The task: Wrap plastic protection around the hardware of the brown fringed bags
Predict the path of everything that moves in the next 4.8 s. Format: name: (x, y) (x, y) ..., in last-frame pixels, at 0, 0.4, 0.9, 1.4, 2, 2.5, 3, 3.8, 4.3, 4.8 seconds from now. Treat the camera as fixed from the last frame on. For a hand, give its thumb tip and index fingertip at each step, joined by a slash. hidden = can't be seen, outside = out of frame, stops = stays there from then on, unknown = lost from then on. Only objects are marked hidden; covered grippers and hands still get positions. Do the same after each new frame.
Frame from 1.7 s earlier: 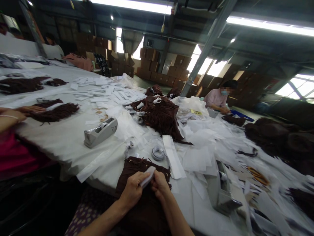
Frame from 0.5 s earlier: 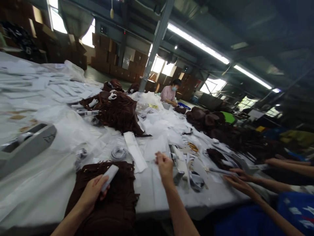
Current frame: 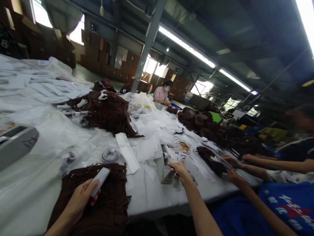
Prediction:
brown fringed bag: (93, 200) (93, 199) (92, 201) (85, 209) (82, 212) (80, 211) (89, 197) (91, 195) (77, 163) outside
piece of clear tape: hidden (175, 162) (174, 173) (122, 184) (94, 178) hidden hidden hidden hidden hidden
left hand: (100, 179)/(99, 188) (101, 180)/(100, 187) (100, 181)/(99, 186) (95, 180)/(96, 184) (91, 184)/(94, 185) (93, 166)/(95, 171) (93, 155)/(98, 160) (89, 159)/(85, 164) (82, 134)/(82, 134) (0, 68)/outside
right hand: (169, 162)/(171, 165) (176, 164)/(177, 168) (171, 178)/(173, 186) (125, 181)/(126, 187) (94, 176)/(100, 187) (97, 161)/(105, 171) (100, 161)/(100, 163) (113, 166)/(116, 170) unknown

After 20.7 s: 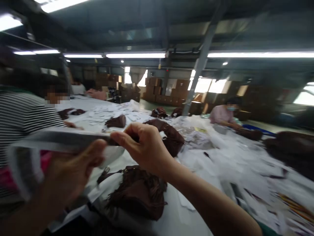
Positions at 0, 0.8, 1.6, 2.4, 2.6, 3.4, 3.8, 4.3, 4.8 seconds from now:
brown fringed bag: (138, 192) (138, 192) (138, 192) (139, 195) (137, 193) (135, 197) (134, 199) (133, 204) (133, 209)
long translucent plastic sleeve: (54, 139) (78, 202) (130, 168) (158, 161) (155, 158) (160, 165) (158, 168) hidden hidden
left hand: (103, 147)/(100, 145) (73, 198)/(66, 218) (133, 162)/(124, 171) (160, 156)/(153, 158) (159, 153)/(152, 156) (163, 165)/(158, 165) (161, 166)/(158, 167) (166, 174)/(161, 175) (162, 179)/(165, 166)
right hand: (115, 135)/(124, 144) (105, 190)/(114, 200) (145, 167)/(151, 176) (163, 160)/(163, 169) (165, 171)/(163, 173) (169, 177)/(167, 172) (167, 175)/(164, 176) (168, 176)/(166, 178) (164, 170)/(161, 173)

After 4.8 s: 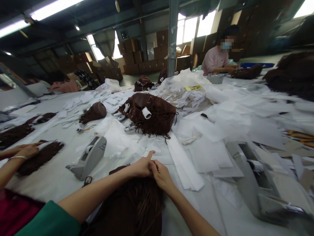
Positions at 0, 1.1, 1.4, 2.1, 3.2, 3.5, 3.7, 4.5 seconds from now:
brown fringed bag: (132, 206) (104, 211) (113, 224) stops
right hand: (151, 163)/(149, 167) (51, 208)/(77, 174) unknown

